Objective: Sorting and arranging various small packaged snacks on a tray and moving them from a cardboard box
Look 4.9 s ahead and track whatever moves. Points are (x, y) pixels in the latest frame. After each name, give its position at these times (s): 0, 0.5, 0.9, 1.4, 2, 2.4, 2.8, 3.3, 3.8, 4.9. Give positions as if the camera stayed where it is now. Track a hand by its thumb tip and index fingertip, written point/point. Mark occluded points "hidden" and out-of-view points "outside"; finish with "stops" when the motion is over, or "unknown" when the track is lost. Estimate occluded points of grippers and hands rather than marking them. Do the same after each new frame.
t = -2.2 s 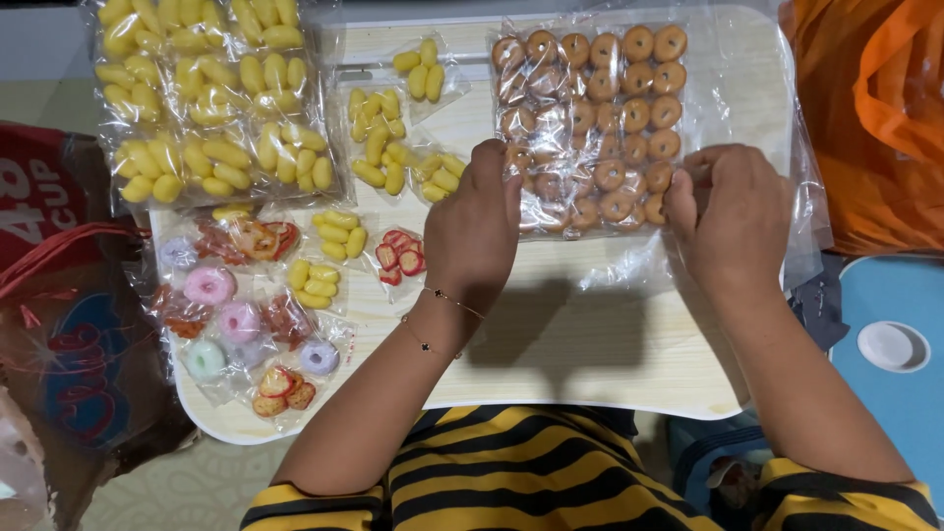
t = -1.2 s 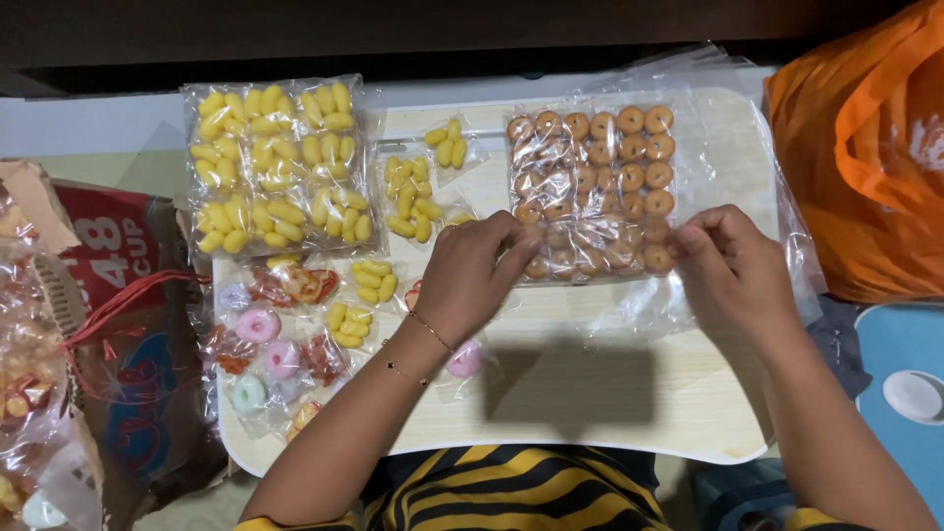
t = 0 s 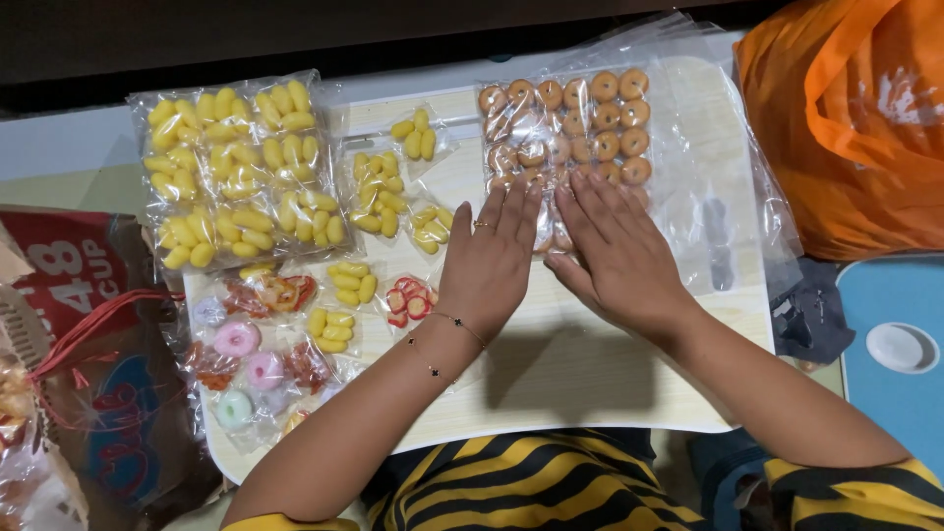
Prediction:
large clear pack of brown ring cookies: (568, 159) (565, 161) (564, 157) (564, 157) (568, 162) (555, 153) (571, 191) (398, 190) (183, 143) (243, 161)
left hand: (517, 242)/(533, 192) (508, 242)/(520, 188) (530, 233)/(535, 182) (554, 246)/(517, 199) (529, 256)/(509, 202) (534, 243)/(511, 220) (540, 255)/(540, 171) (227, 231)/(299, 186) (80, 95)/(75, 123) (163, 107)/(87, 75)
right hand: (548, 253)/(559, 188) (579, 236)/(637, 162) (605, 231)/(650, 154) (589, 241)/(621, 181) (549, 272)/(564, 195) (571, 240)/(541, 189) (638, 189)/(626, 161) (552, 64)/(510, 95) (280, 113)/(269, 53) (256, 102)/(267, 26)

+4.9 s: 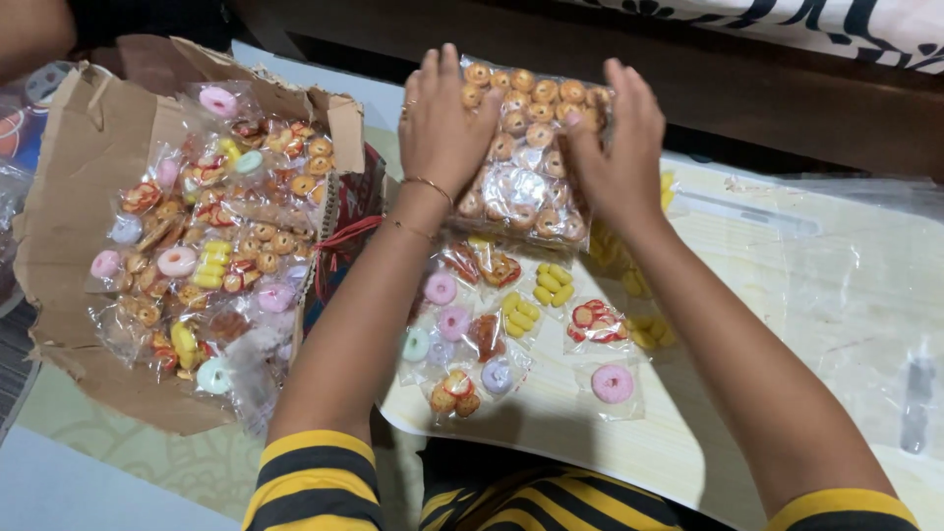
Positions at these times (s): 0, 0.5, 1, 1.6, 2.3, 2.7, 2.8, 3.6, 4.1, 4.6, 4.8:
large clear pack of brown ring cookies: (528, 152) (542, 132) (716, 98) (561, 169) (526, 147) (523, 147) (524, 147) (528, 170) stops
small packet of yellow candies: (665, 189) (665, 189) (665, 189) (665, 189) (665, 189) (665, 189) (665, 189) (665, 189) (665, 189) (680, 283) (683, 333)
small packet of yellow candies: (637, 280) (637, 280) (637, 280) (637, 280) (637, 280) (637, 280) (637, 280) (637, 280) (637, 280) (637, 280) (644, 344)
small packet of yellow candies: (651, 332) (651, 332) (651, 332) (651, 332) (651, 332) (651, 332) (651, 332) (651, 332) (651, 332) (651, 332) (669, 379)
left hand: (497, 94)/(453, 54) (510, 64)/(499, 36) (602, 98)/(559, 12) (432, 135)/(561, 128) (483, 108)/(477, 112) (475, 102)/(477, 105) (478, 104)/(482, 110) (670, 509)/(686, 501) (680, 508)/(680, 498) (667, 506)/(671, 499) (616, 438)/(642, 420)
right hand: (576, 115)/(611, 67) (601, 127)/(605, 129) (710, 70)/(750, 109) (670, 108)/(657, 106) (601, 144)/(605, 123) (593, 166)/(607, 147) (591, 169)/(601, 149) (872, 388)/(886, 359) (734, 362)/(727, 317) (656, 336)/(658, 258) (663, 394)/(653, 303)

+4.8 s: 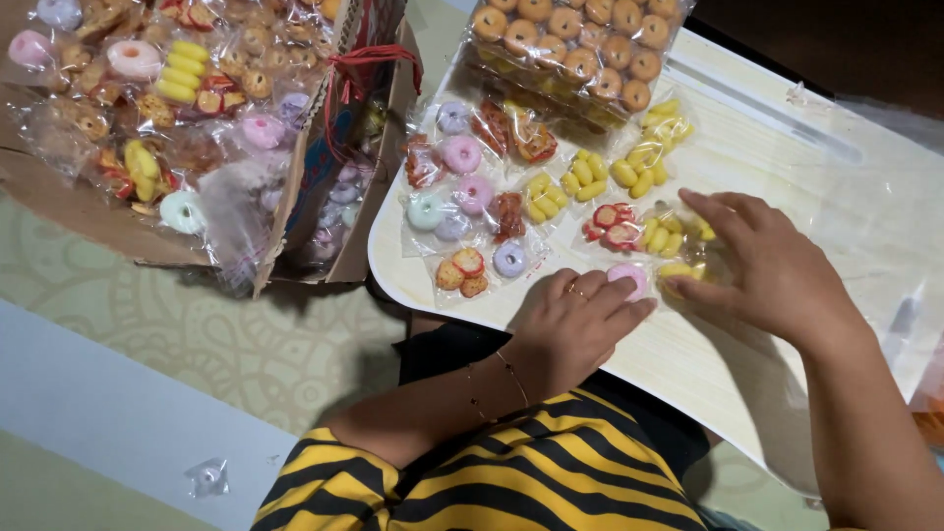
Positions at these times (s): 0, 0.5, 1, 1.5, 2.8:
wrapped pink ring candy: (627, 280) (565, 232) (476, 147) stops
small packet of yellow candies: (705, 230) (743, 240) hidden hidden hidden
small packet of yellow candies: (664, 235) (707, 204) (541, 191) (545, 201) (545, 201)
small packet of yellow candies: (680, 274) (722, 256) hidden hidden hidden
small packet of yellow candies: (667, 125) (667, 125) (667, 125) (668, 162) (588, 153)
small packet of yellow candies: (640, 168) (640, 168) (590, 163) (591, 132) (591, 132)
left hand: (618, 323)/(651, 306) (546, 238)/(556, 238) (464, 194)/(473, 162) (628, 365)/(643, 350) (481, 7)/outside
right hand: (675, 285)/(684, 193) (723, 248)/(728, 236) (574, 178)/(572, 145) (648, 202)/(656, 157) (654, 112)/(661, 73)

